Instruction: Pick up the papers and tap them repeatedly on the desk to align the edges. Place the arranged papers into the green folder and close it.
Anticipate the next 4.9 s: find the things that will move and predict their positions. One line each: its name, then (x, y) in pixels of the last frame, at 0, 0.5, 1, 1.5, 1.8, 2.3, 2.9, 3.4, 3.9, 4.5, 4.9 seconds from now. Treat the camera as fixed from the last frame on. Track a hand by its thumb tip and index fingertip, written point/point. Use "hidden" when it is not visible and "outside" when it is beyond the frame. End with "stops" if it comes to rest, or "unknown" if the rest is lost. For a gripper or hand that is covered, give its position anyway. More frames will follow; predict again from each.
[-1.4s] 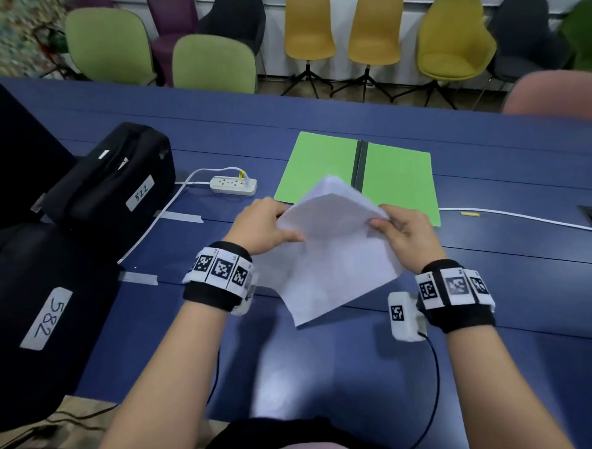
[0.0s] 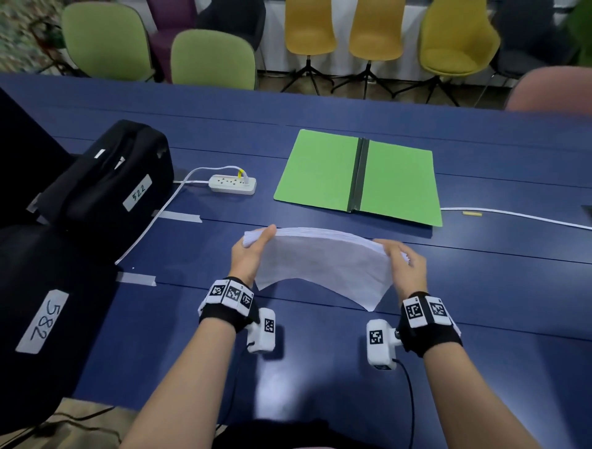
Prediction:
stack of white papers: (322, 261) (324, 271) (340, 244) (341, 260) (338, 262) (346, 246) (346, 251) (326, 260) (307, 271) (267, 261) (256, 216)
green folder with black spine: (359, 176) (359, 176) (359, 176) (359, 176) (359, 176) (359, 176) (359, 176) (359, 176) (359, 176) (364, 193) (343, 244)
left hand: (274, 226)/(269, 231) (301, 233)/(288, 236) (284, 226)/(277, 227) (319, 247)/(318, 236) (302, 208)/(298, 229) (321, 206)/(319, 207) (313, 250)/(310, 257) (286, 269)/(280, 283) (280, 293)/(276, 298) (238, 287)/(232, 290) (217, 260)/(217, 262)
right hand: (385, 244)/(374, 242) (373, 257)/(379, 257) (380, 227)/(378, 233) (367, 249)/(369, 243) (389, 220)/(395, 261) (381, 215)/(382, 227) (378, 233)/(377, 234) (376, 229)/(378, 225) (383, 225)/(396, 214) (404, 256)/(414, 249) (386, 310)/(396, 293)

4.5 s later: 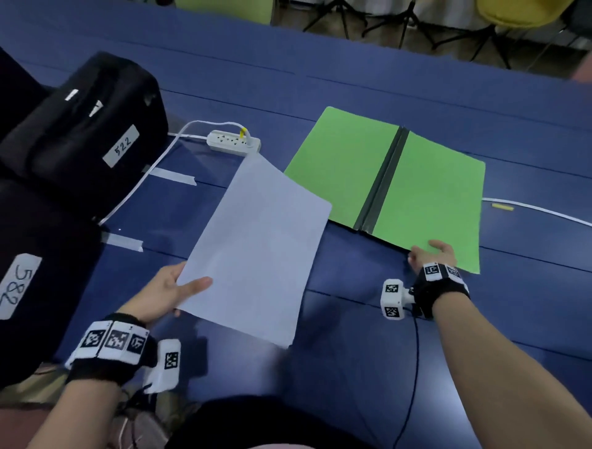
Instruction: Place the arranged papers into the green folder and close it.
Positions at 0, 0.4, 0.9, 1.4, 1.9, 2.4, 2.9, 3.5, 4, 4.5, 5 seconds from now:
stack of white papers: (259, 248) (243, 204) (314, 234) (325, 253) (343, 248) (376, 287) (370, 284) (361, 283) (412, 318) hidden hidden
green folder with black spine: (384, 182) (348, 245) (404, 341) (404, 341) (404, 341) (322, 271) (303, 287) (298, 359) (384, 332) (385, 310) (335, 314)
left hand: (220, 279)/(217, 275) (191, 255)/(196, 252) (271, 264)/(272, 270) (274, 282)/(274, 276) (305, 228)/(306, 232) (250, 266)/(215, 237) (217, 271)/(209, 262) (266, 286)/(262, 273) (338, 309)/(333, 307) (328, 304)/(305, 279) (284, 296)/(256, 279)
right hand: (416, 250)/(429, 243) (385, 306)/(400, 288) (374, 280)/(361, 297) (352, 285)/(350, 264) (361, 271)/(362, 263) (398, 305)/(413, 311) (395, 300)/(407, 303) (386, 295)/(401, 293) (392, 278)/(400, 262) (414, 329)/(419, 317) (364, 323)/(367, 321)

